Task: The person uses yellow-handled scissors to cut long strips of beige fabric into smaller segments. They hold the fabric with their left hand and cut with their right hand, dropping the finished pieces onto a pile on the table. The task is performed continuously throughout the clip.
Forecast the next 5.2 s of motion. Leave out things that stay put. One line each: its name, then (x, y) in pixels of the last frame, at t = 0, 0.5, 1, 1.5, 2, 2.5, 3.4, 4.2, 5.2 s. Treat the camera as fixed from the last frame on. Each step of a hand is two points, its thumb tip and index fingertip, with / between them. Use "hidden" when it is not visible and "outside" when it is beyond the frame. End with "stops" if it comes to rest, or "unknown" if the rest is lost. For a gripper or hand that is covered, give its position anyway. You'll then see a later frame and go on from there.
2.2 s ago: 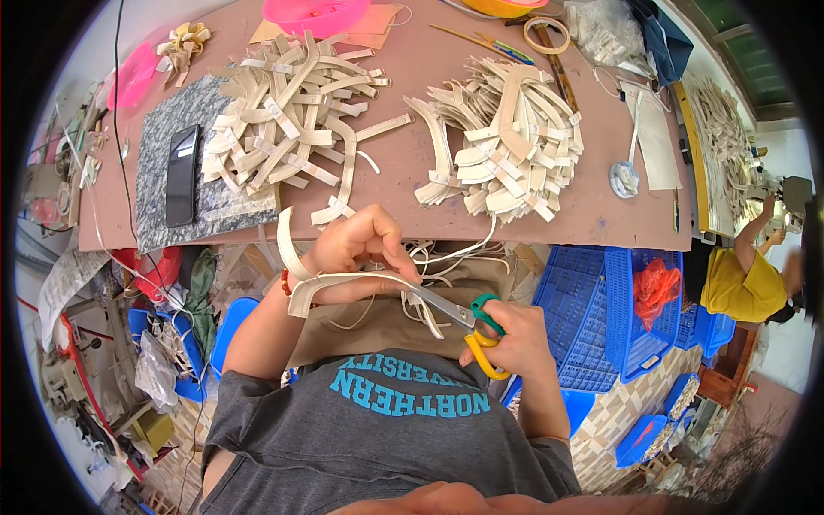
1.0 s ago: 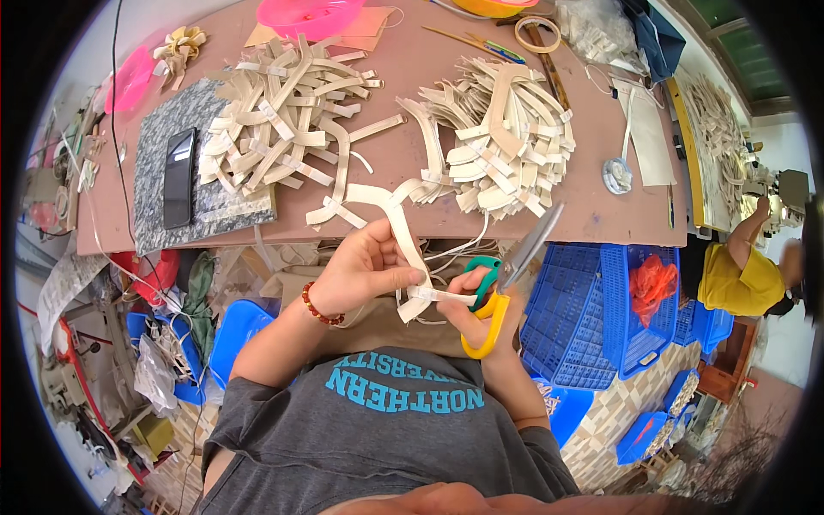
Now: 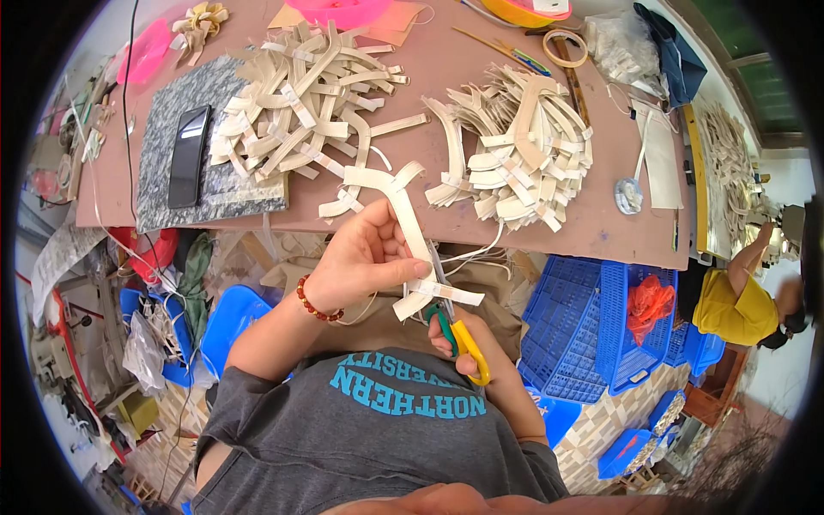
yellow and green handled scissors: (448, 310) (451, 308) (451, 307) (451, 306) (449, 307) (488, 291) (485, 286) (429, 321) (463, 292)
beige branched fabric strap: (411, 230) (416, 228) (413, 230) (411, 228) (410, 230) (390, 271) (377, 267) (270, 70) (270, 70)
beige branched fabric strap: (455, 144) (455, 144) (455, 144) (455, 144) (455, 144) (455, 144) (455, 144) (455, 144) (425, 170)
left hand: (422, 269)/(424, 215) (426, 267)/(429, 215) (425, 266)/(427, 209) (421, 268)/(427, 207) (418, 267)/(424, 209) (408, 264)/(396, 259) (396, 264)/(379, 258) (332, 108)/(331, 77) (423, 207)/(421, 198)
right hand: (459, 341)/(432, 331) (458, 353)/(439, 335) (447, 351)/(445, 334) (440, 350)/(445, 333) (441, 354)/(444, 334) (471, 317)/(466, 314) (478, 311)/(462, 307) (433, 337)/(456, 322) (441, 317)/(447, 314)

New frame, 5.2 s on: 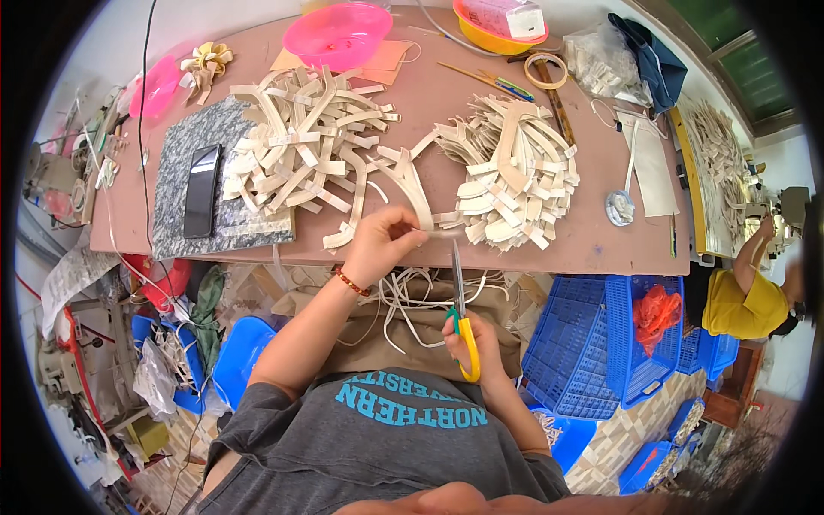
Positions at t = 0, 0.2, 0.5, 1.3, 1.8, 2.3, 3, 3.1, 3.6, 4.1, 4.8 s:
yellow and green handled scissors: (461, 313) (470, 319) (456, 322) (449, 319) (451, 328) (455, 329) (464, 334) stops
beige branched fabric strap: (418, 201) (420, 211) (398, 220) (393, 226) (399, 225) (402, 231) (415, 238) (412, 237) (415, 241) stops
left hand: (419, 235)/(417, 227) (429, 235)/(432, 225) (419, 239)/(413, 220) (415, 244)/(404, 222) (418, 246)/(410, 223) (422, 257)/(416, 234) (429, 274)/(430, 243) (430, 274)/(429, 242) (428, 285)/(434, 249) (427, 284)/(432, 254) (430, 270)/(435, 244)
right hand: (441, 337)/(446, 335) (450, 346)/(451, 343) (471, 363)/(435, 348) (459, 362)/(430, 342) (452, 359)/(439, 357) (453, 358)/(443, 357) (465, 363)/(454, 360) (461, 360)/(453, 359) (459, 364)/(454, 361) (464, 370)/(453, 364) (443, 363)/(459, 353)

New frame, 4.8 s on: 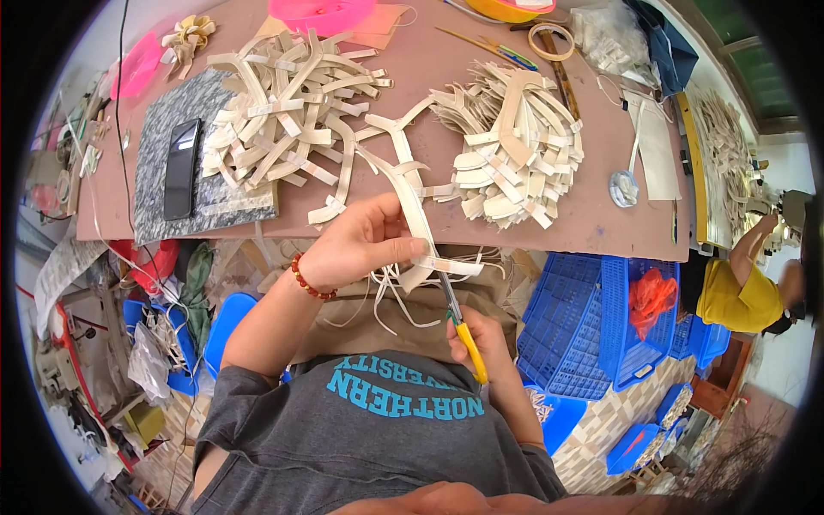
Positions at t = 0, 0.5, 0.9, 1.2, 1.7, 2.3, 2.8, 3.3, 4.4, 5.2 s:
beige branched fabric strap: (415, 216) (424, 221) (422, 224) (425, 228) (428, 228) (427, 229) (431, 229) (438, 251) (433, 260) (424, 269)
left hand: (425, 250)/(431, 220) (430, 262)/(436, 237) (428, 263)/(437, 233) (432, 273)/(443, 235) (428, 255)/(438, 226) (429, 258)/(440, 225) (422, 235)/(431, 211) (432, 254)/(445, 225) (426, 241)/(433, 217) (412, 251)/(406, 244)
right hand: (437, 346)/(453, 334) (447, 343)/(440, 333) (446, 346)/(439, 340) (445, 339)/(438, 342) (463, 351)/(434, 338) (455, 343)/(442, 342) (446, 341)/(432, 336) (456, 340)/(426, 317) (436, 333)/(436, 338) (425, 349)/(437, 333)

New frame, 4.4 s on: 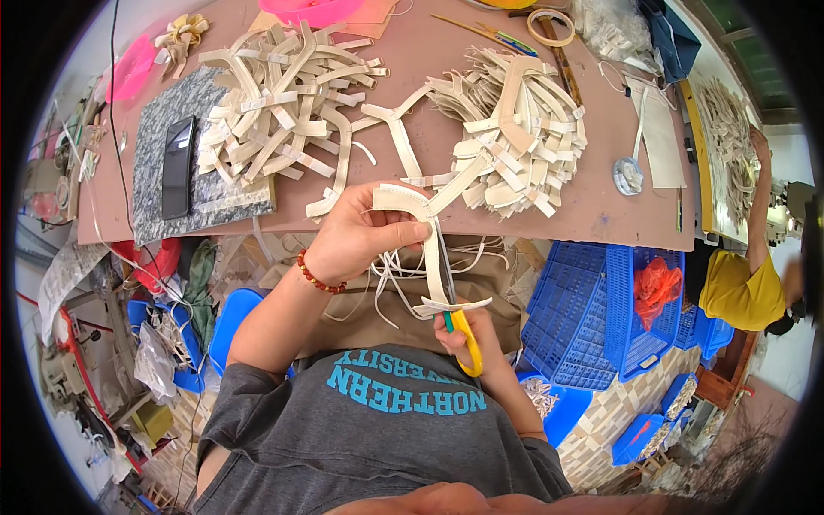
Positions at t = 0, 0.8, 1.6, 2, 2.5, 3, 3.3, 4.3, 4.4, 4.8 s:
beige branched fabric strap: (433, 251) (423, 261) (410, 277) (402, 281) (419, 263) (413, 276) (407, 281) (410, 277) (410, 278) (407, 284)
left hand: (424, 232)/(431, 207) (410, 242)/(404, 235) (401, 261)/(396, 263) (394, 258)/(392, 267) (426, 230)/(423, 194) (426, 248)/(416, 206) (423, 257)/(417, 212) (430, 246)/(410, 211) (429, 245)/(409, 210) (429, 257)/(411, 215)
right hand: (438, 326)/(438, 331) (428, 342)/(439, 325) (437, 347)/(459, 327) (439, 352)/(464, 327) (437, 336)/(455, 320) (444, 336)/(442, 335) (444, 338)/(445, 340) (457, 338)/(444, 340) (454, 341)/(443, 342) (448, 333)/(442, 334)

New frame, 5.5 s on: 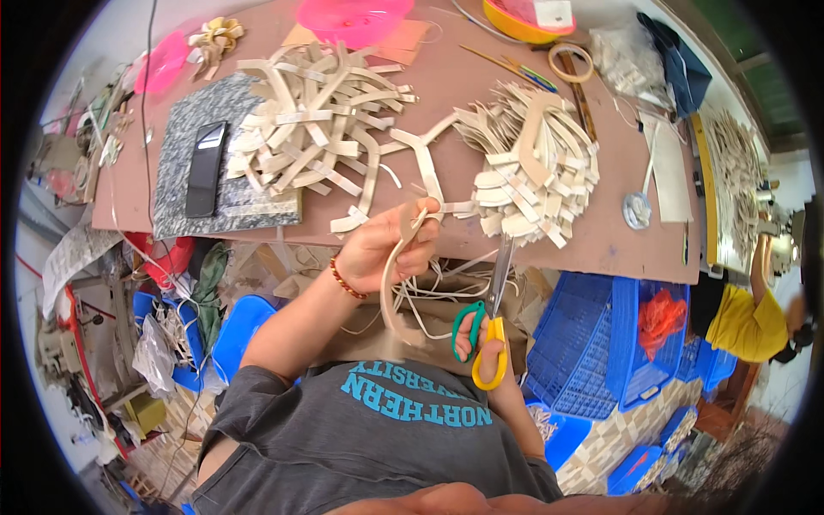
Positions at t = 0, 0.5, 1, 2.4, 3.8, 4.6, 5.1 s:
yellow and green handled scissors: (492, 313) (488, 310) (486, 311) (505, 304) (493, 292) (462, 318) (464, 316)
beige branched fabric strap: (390, 264) (370, 253) (374, 248) (539, 125) (547, 152) stops
beige branched fabric strap: (427, 170) (427, 170) (427, 170) (427, 170) (411, 214) (413, 206) (417, 211)
left hand: (407, 223)/(439, 208) (398, 209)/(431, 196) (402, 203)/(431, 188) (539, 151)/(525, 124) (424, 232)/(429, 217) (444, 234)/(443, 215) (448, 242)/(447, 223)
right hand: (496, 345)/(461, 328) (487, 337)/(462, 325) (482, 338)/(462, 326) (493, 322)/(479, 317) (453, 314)/(468, 305) (474, 358)/(441, 335) (486, 363)/(438, 336)

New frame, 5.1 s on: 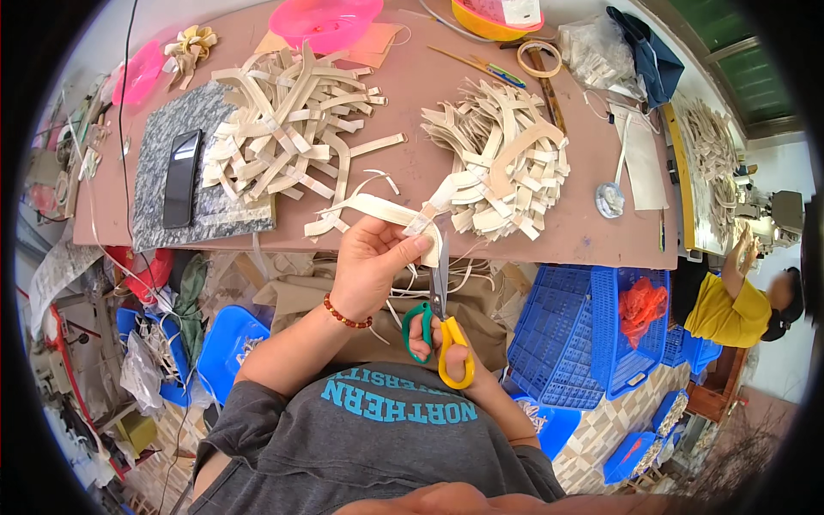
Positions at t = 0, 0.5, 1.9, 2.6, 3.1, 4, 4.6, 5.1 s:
yellow and green handled scissors: (440, 313) (440, 313) (437, 333) (444, 339) (447, 339) (448, 337) (446, 332) (445, 326)
beige branched fabric strap: (388, 211) (388, 215) (379, 231) (400, 227) (405, 236) (407, 234) (418, 240) (426, 249)
left hand: (420, 240)/(418, 222) (425, 243)/(421, 226) (408, 265)/(411, 248) (402, 258)/(413, 245) (415, 274)/(418, 264) (415, 281)/(423, 249) (423, 276)/(430, 249) (429, 275)/(437, 253)
right hand: (465, 358)/(417, 334) (455, 361)/(418, 329) (434, 364)/(429, 367) (436, 367)/(434, 367) (438, 364)/(439, 363) (435, 361)/(438, 361) (444, 359)/(432, 356) (459, 360)/(424, 345)

